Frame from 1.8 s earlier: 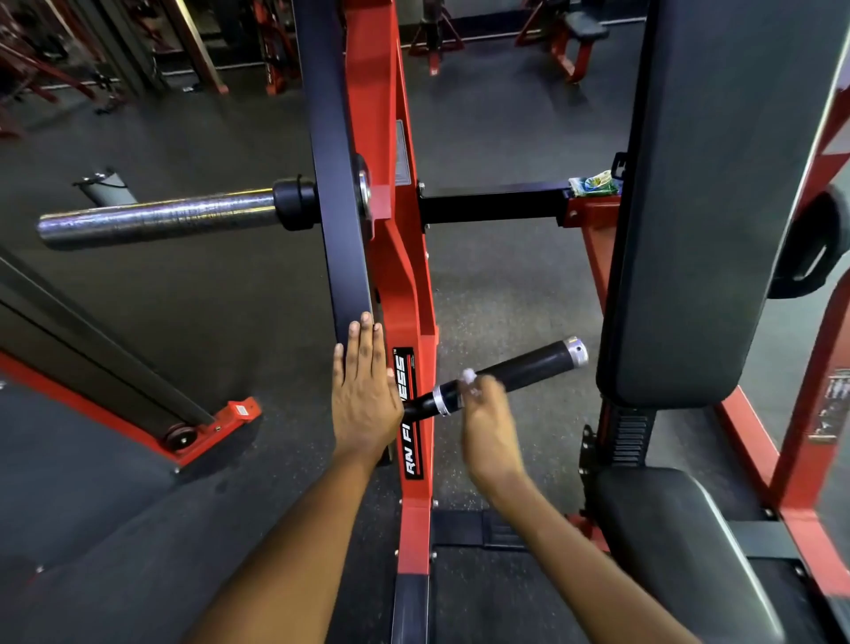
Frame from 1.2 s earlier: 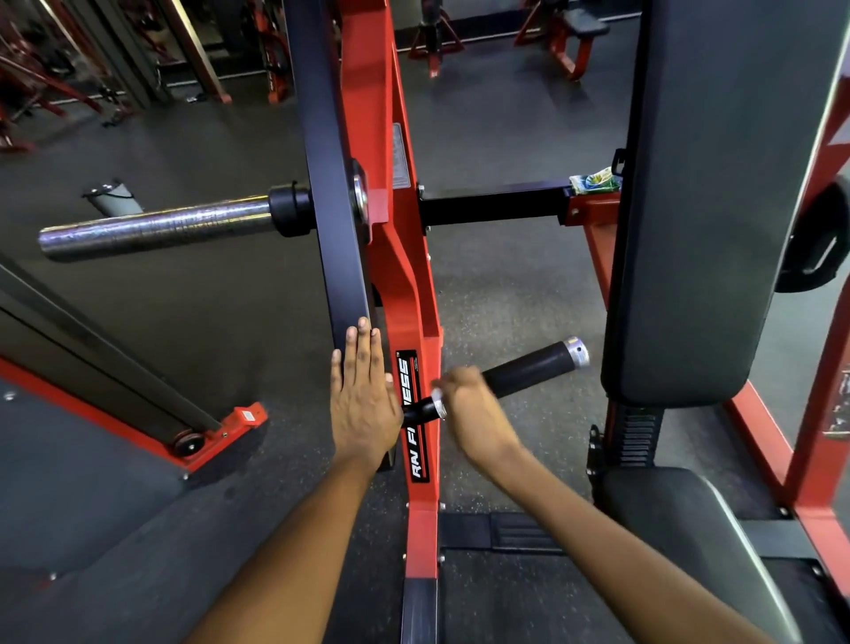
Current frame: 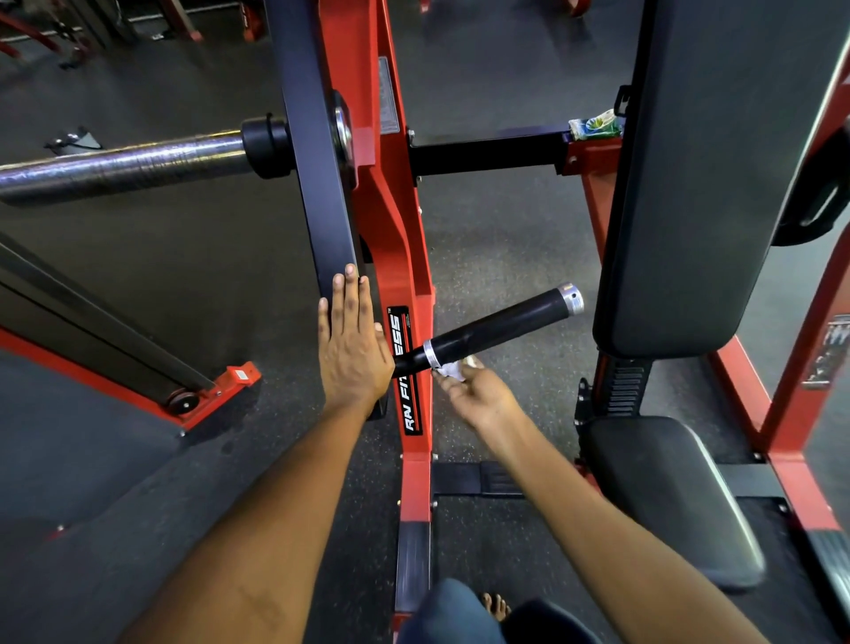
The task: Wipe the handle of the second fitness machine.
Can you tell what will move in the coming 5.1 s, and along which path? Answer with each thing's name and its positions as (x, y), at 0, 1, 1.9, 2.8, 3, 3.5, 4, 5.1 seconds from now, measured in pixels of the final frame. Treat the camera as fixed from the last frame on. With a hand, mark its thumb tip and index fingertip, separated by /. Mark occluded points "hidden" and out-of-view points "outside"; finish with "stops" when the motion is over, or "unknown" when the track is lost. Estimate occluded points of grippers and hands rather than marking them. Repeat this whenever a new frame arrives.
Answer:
crumpled white wipe: (452, 370) (554, 328) hidden hidden hidden (587, 289) (450, 369) hidden
right hand: (462, 361)/(462, 344) (549, 325)/(563, 310) (459, 353)/(446, 360) (482, 343)/(468, 319) (465, 340)/(441, 329) (607, 295)/(588, 278) (445, 369)/(440, 350) (457, 321)/(454, 308)

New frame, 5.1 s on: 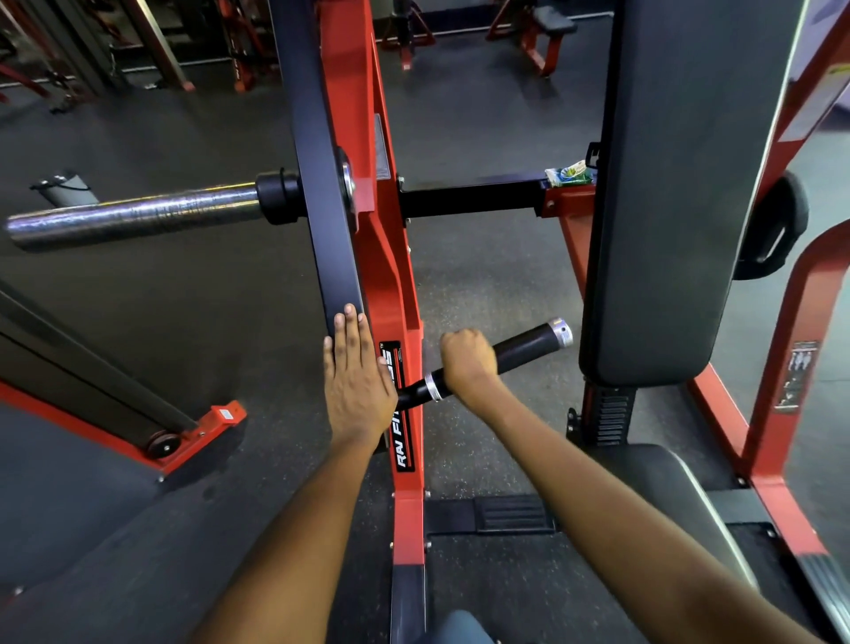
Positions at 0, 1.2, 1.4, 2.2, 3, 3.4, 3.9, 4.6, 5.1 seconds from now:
crumpled white wipe: hidden (670, 484) (844, 537) outside outside outside outside outside outside
left hand: (373, 356)/(347, 315) (591, 439)/(585, 389) (734, 474)/(728, 416) outside outside outside outside outside outside
right hand: (456, 354)/(452, 343) (669, 490)/(676, 503) outside outside outside outside outside outside outside

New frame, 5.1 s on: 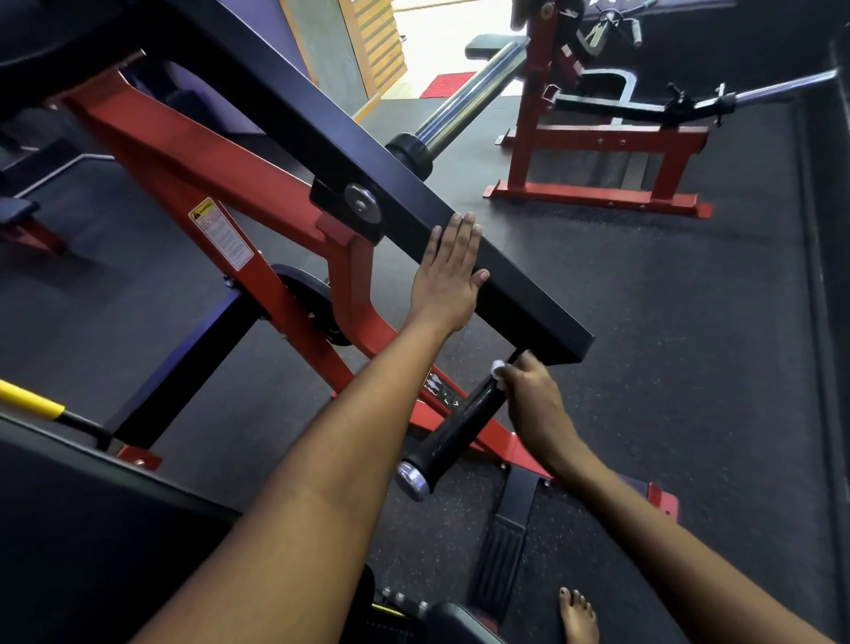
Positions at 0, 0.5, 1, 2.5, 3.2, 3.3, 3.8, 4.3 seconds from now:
crumpled white wipe: (499, 370) (487, 382) hidden (492, 420) (513, 366) (476, 389) (464, 399) hidden
left hand: (482, 263)/(470, 216) (483, 263)/(471, 216) (481, 268)/(472, 221) (473, 278)/(468, 233) (477, 278)/(468, 232) stops
right hand: (503, 390)/(494, 382) (487, 397)/(483, 397) (466, 394)/(462, 388) (510, 442)/(493, 422) (508, 374)/(503, 376) (481, 396)/(476, 396) (461, 405)/(459, 404) (448, 406)/(445, 405)

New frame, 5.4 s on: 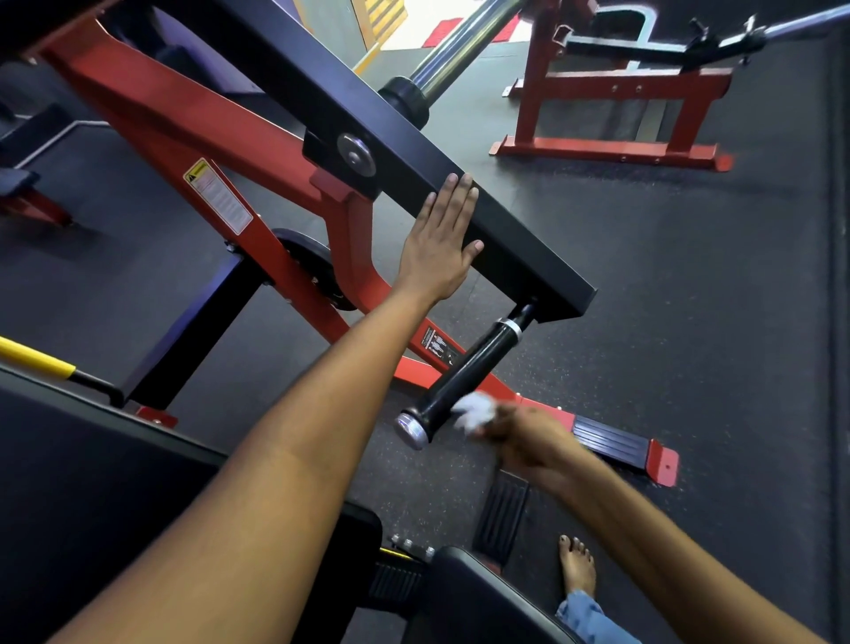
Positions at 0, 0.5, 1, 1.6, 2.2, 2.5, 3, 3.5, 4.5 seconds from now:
crumpled white wipe: (474, 412) (477, 399) (473, 404) (523, 317) (447, 345) (445, 379) (441, 431) (446, 366) (407, 403)
right hand: (491, 408)/(478, 393) (469, 410)/(467, 397) (466, 392)/(457, 378) (523, 330)/(515, 322) (466, 348)/(459, 338) (457, 353)/(454, 350) (479, 436)/(455, 430) (450, 389)/(444, 383) (434, 424)/(407, 424)

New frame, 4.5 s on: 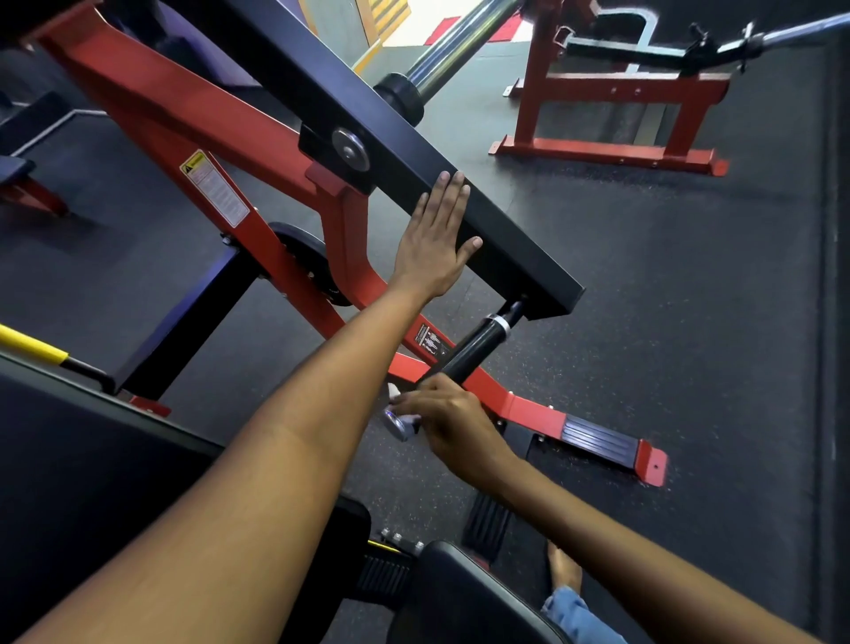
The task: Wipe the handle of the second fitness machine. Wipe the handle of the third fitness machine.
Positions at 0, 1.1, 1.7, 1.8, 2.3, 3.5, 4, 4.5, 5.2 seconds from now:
crumpled white wipe: (394, 394) (396, 394) (621, 414) (712, 464) outside outside outside outside outside
left hand: (475, 234)/(457, 183) (479, 237)/(458, 183) (549, 340)/(531, 302) (599, 385)/(579, 334) outside outside outside outside outside
right hand: (420, 415)/(394, 415) (425, 428)/(411, 407) (632, 428)/(631, 414) (712, 461)/(707, 462) outside outside outside outside outside

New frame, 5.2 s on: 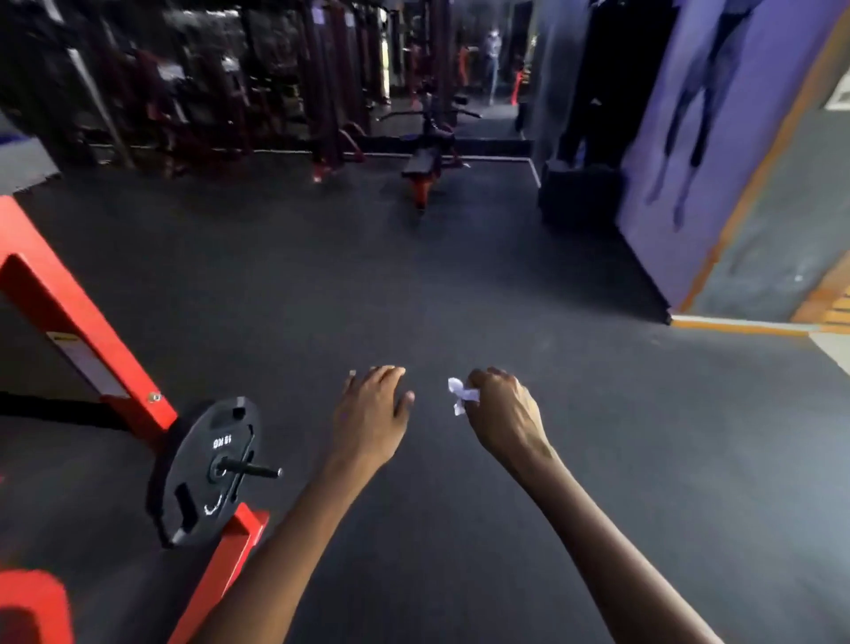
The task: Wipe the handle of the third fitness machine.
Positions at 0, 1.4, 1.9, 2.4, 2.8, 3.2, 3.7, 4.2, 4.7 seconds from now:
crumpled white wipe: (462, 396) (256, 179) (148, 181) (48, 172) outside outside outside outside outside
left hand: (407, 384)/(400, 360) (242, 183)/(228, 182) (133, 180)/(117, 181) (37, 181)/(20, 182) outside outside outside outside outside
right hand: (463, 383)/(470, 401) (255, 172)/(257, 177) (146, 175)/(144, 178) (51, 170)/(48, 173) outside outside outside outside outside

